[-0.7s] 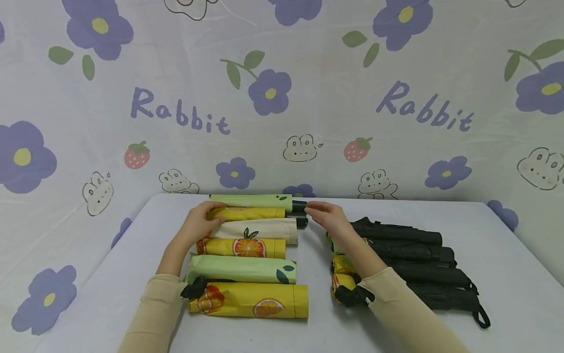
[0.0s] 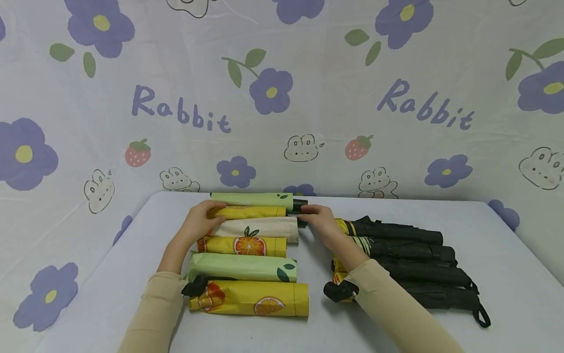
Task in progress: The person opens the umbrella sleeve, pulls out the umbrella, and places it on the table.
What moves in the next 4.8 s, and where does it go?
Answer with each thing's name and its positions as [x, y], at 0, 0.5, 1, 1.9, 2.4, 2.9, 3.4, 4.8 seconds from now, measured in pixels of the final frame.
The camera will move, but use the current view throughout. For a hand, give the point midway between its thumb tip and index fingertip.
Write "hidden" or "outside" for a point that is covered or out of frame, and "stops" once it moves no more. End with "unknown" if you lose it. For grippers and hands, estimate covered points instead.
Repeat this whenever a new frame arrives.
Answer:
black folded umbrella with green striped tip: [293, 213] [295, 215] [295, 215] [292, 210] [296, 208] [299, 208] [303, 207] [314, 204]
right hand: [304, 209] [303, 214] [302, 215] [301, 206] [307, 202] [312, 199] [321, 195] [340, 191]

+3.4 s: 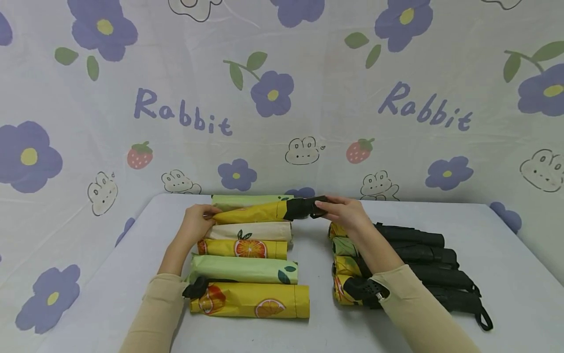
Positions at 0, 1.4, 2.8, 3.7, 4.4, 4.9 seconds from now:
yellow umbrella sleeve: [251, 213] [256, 215] [258, 216] [262, 216] [264, 216] [253, 218]
black folded umbrella with green striped tip: [303, 208] [314, 205] [321, 205] [327, 205] [331, 204] [334, 206]
right hand: [322, 197] [341, 192] [346, 192] [353, 191] [358, 191] [371, 190]

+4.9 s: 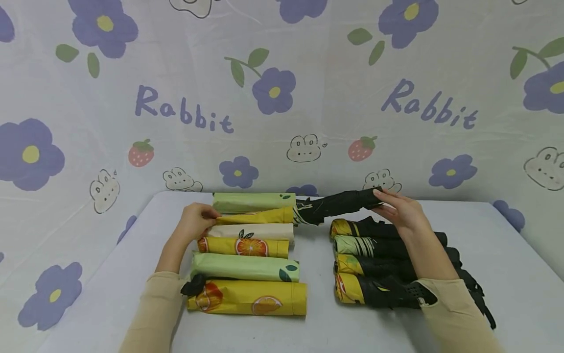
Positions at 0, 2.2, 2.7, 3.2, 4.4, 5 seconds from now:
black folded umbrella with green striped tip: [335, 205] [384, 213] stops
left hand: [232, 215] [231, 208] [227, 199] [230, 183] [243, 184] [243, 190]

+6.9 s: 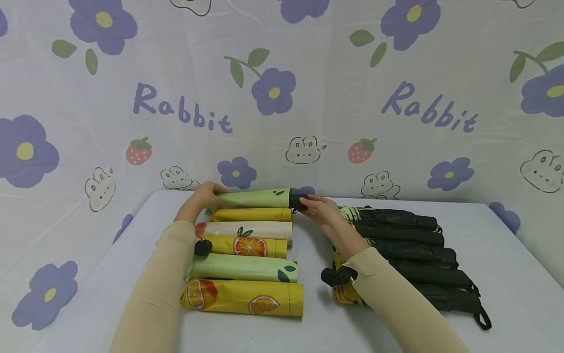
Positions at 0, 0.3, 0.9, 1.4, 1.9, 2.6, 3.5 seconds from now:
black folded umbrella with green tip: [298, 200] [300, 199] [307, 196] [316, 193] [325, 192] [344, 194] hidden
right hand: [307, 195] [311, 193] [325, 188] [341, 184] [357, 181] [389, 184] unknown

